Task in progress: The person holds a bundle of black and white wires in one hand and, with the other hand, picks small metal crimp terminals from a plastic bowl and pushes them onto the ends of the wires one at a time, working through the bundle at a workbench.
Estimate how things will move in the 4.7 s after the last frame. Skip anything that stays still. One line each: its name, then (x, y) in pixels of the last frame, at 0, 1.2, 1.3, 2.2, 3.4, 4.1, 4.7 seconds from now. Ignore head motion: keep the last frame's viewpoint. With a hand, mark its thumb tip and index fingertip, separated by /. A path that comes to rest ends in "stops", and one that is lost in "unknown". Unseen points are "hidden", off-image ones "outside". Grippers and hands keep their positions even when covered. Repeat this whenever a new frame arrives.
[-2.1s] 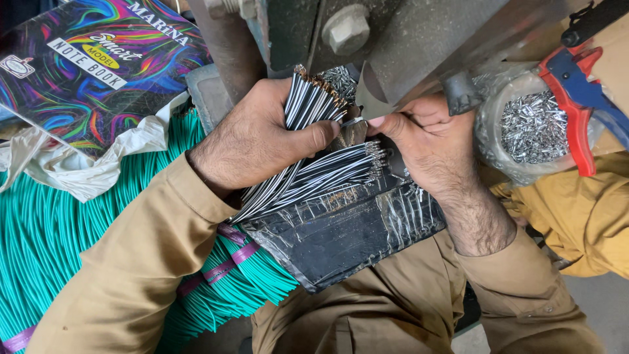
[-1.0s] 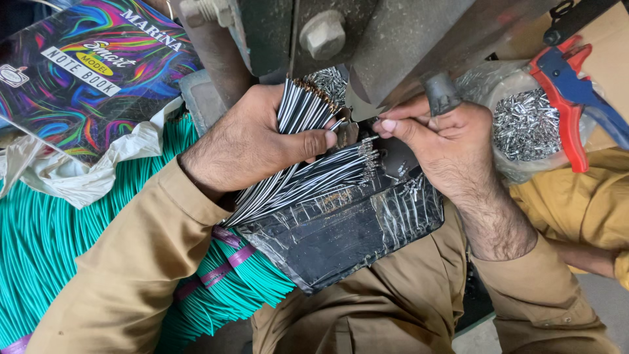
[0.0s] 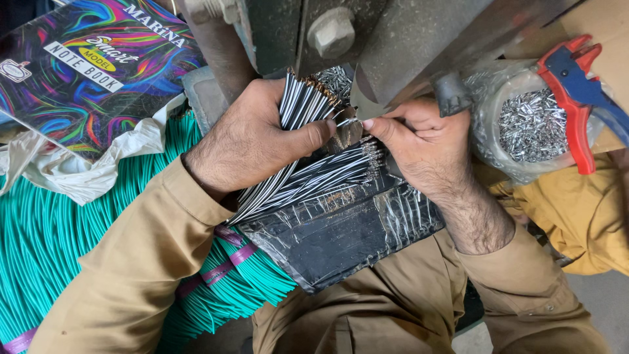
left hand: (328, 130)/(327, 122) (341, 139)/(340, 129) (341, 140)/(341, 128) (334, 130)/(333, 121) (339, 139)/(337, 129) (332, 130)/(329, 118) (339, 137)/(340, 130)
right hand: (370, 121)/(373, 119) (414, 156)/(415, 147) (417, 158)/(413, 144) (372, 122)/(371, 109) (415, 144)/(406, 135) (371, 123)/(371, 112) (405, 158)/(397, 147)

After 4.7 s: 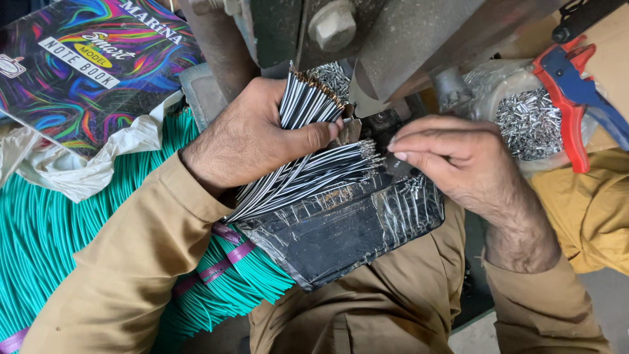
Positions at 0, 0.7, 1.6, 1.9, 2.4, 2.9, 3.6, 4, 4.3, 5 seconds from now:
left hand: (336, 135)/(338, 129) (332, 125)/(328, 126) (338, 133)/(332, 126) (333, 131)/(328, 133) (335, 134)/(335, 129) (333, 128)/(331, 127) (332, 130)/(326, 134) (335, 133)/(330, 133) (329, 126)/(329, 127) (335, 137)/(332, 128)
right hand: (402, 156)/(394, 146) (371, 120)/(371, 112) (406, 183)/(401, 169) (405, 163)/(403, 154) (390, 119)/(386, 114) (369, 119)/(369, 108) (399, 166)/(399, 154) (406, 126)/(402, 119) (379, 117)/(378, 110) (391, 140)/(387, 133)

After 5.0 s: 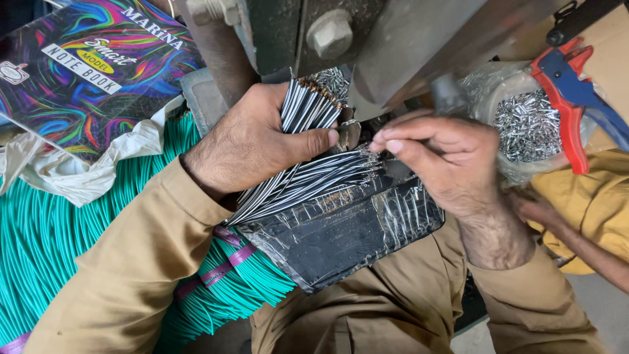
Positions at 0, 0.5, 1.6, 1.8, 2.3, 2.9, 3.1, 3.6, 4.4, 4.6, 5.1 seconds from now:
right hand: (390, 143)/(386, 136) (401, 138)/(394, 128) (396, 154)/(393, 146) (430, 184)/(414, 171) (397, 170)/(399, 161) (401, 170)/(402, 155) (401, 170)/(399, 156) (422, 161)/(418, 147) (383, 122)/(382, 116) (373, 120)/(372, 108) (365, 123)/(364, 113)

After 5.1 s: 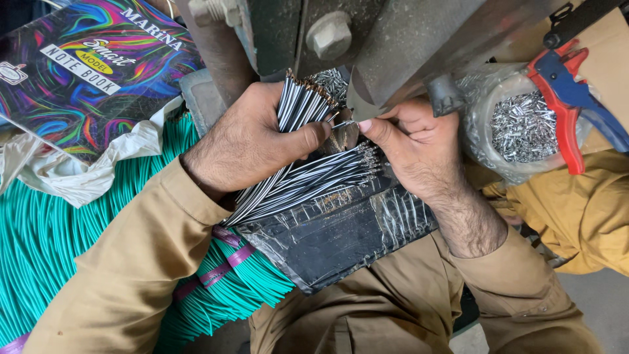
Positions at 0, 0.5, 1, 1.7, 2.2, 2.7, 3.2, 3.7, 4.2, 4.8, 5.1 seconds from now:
left hand: (328, 132)/(328, 126) (338, 149)/(333, 133) (332, 139)/(333, 131) (329, 131)/(325, 130) (340, 144)/(335, 133) (333, 134)/(326, 135) (336, 134)/(334, 128) (332, 131)/(332, 127) (340, 146)/(333, 133) (330, 132)/(328, 133) (331, 130)/(329, 125)
right hand: (363, 124)/(362, 114) (397, 147)/(393, 137) (425, 163)/(430, 155) (367, 125)/(367, 112) (382, 144)/(379, 134) (401, 142)/(392, 132) (400, 114)/(396, 114) (367, 124)/(368, 112) (398, 158)/(394, 149) (401, 130)/(396, 123) (372, 122)/(371, 110)

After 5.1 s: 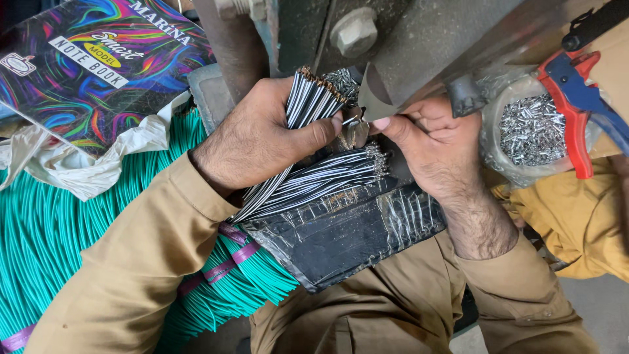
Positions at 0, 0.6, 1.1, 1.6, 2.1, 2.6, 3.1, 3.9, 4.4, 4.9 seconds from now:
bundle of black and white wires: (309, 110) (302, 111) (308, 116) (308, 115) (305, 115) (308, 115) (309, 115) (307, 113) (299, 111) (296, 112)
left hand: (338, 129)/(335, 124) (333, 133)/(336, 123) (339, 138)/(338, 125) (338, 137)/(339, 126) (336, 138)/(335, 128) (339, 136)/(336, 126) (341, 139)/(342, 129) (333, 134)/(332, 128) (334, 131)/(324, 140) (333, 127)/(325, 139)
right hand: (379, 122)/(378, 110) (369, 131)/(369, 126) (497, 136)/(504, 108) (539, 118)/(535, 111) (452, 174)/(442, 165) (422, 169)/(411, 157) (420, 125)/(418, 118) (373, 127)/(391, 135) (374, 129)/(374, 117) (375, 112)/(384, 119)

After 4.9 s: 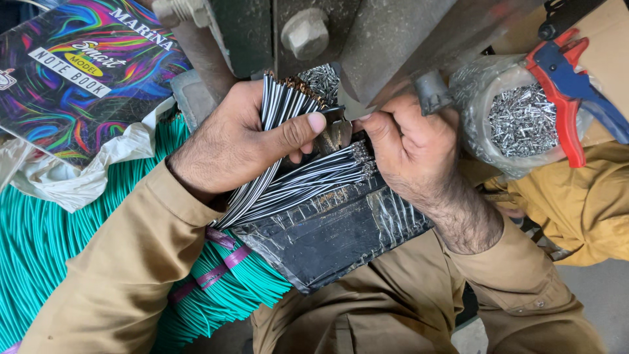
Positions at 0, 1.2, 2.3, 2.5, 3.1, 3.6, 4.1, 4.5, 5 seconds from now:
bundle of black and white wires: (283, 112) (292, 113) stops
left hand: (321, 126)/(315, 138) (330, 139)/(322, 130) (325, 138)/(330, 134) (324, 135)/(328, 131) (318, 134)/(326, 126) (323, 137)/(328, 134) (328, 139)/(326, 133) (330, 135)/(329, 126) (323, 134)/(324, 130)
right hand: (363, 109)/(374, 116) (399, 172)/(398, 162) (388, 114)/(381, 109) (371, 116)/(370, 105) (361, 120)/(362, 108) (415, 146)/(411, 129) (408, 170)/(419, 165) (393, 115)/(386, 118) (363, 122)/(361, 105)

